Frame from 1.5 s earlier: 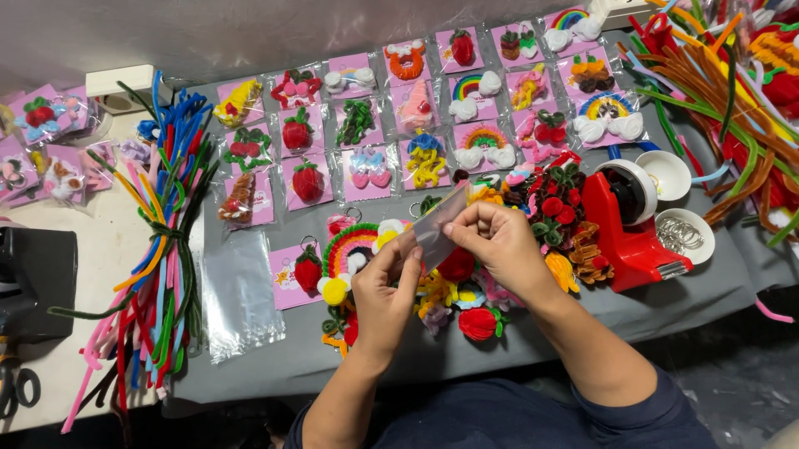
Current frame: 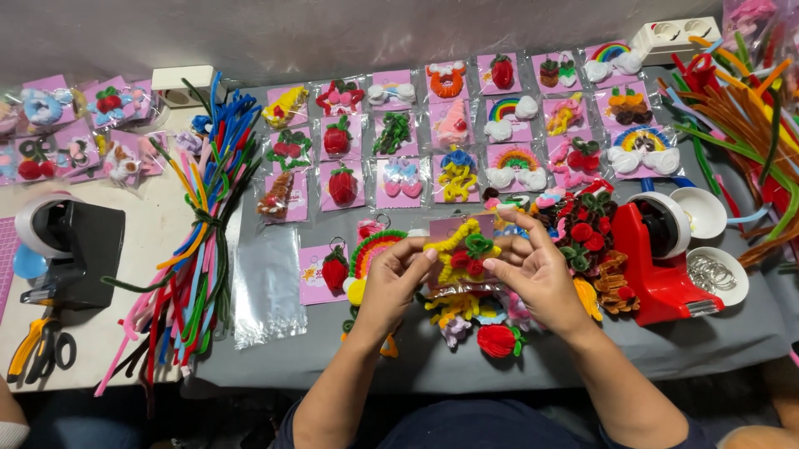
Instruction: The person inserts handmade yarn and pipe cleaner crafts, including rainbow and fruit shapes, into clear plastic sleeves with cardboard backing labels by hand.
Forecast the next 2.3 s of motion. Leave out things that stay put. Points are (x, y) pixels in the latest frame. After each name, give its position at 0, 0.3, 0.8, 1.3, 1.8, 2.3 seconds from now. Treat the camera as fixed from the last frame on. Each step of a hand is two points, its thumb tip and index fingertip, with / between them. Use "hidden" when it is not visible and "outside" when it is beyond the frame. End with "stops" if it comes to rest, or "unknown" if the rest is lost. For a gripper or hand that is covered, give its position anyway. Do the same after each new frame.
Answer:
yellow star craft in clear sleeve with pink card: (463, 252) (387, 175) (385, 180) (396, 185) stops
left hand: (434, 254)/(438, 241) (360, 178)/(363, 169) (359, 164)/(355, 155) (404, 196)/(387, 152) stops
right hand: (493, 264)/(505, 214) (570, 256)/(588, 232) (601, 273)/(606, 264) (593, 274)/(594, 268) (589, 273)/(592, 267) (584, 274)/(588, 267)

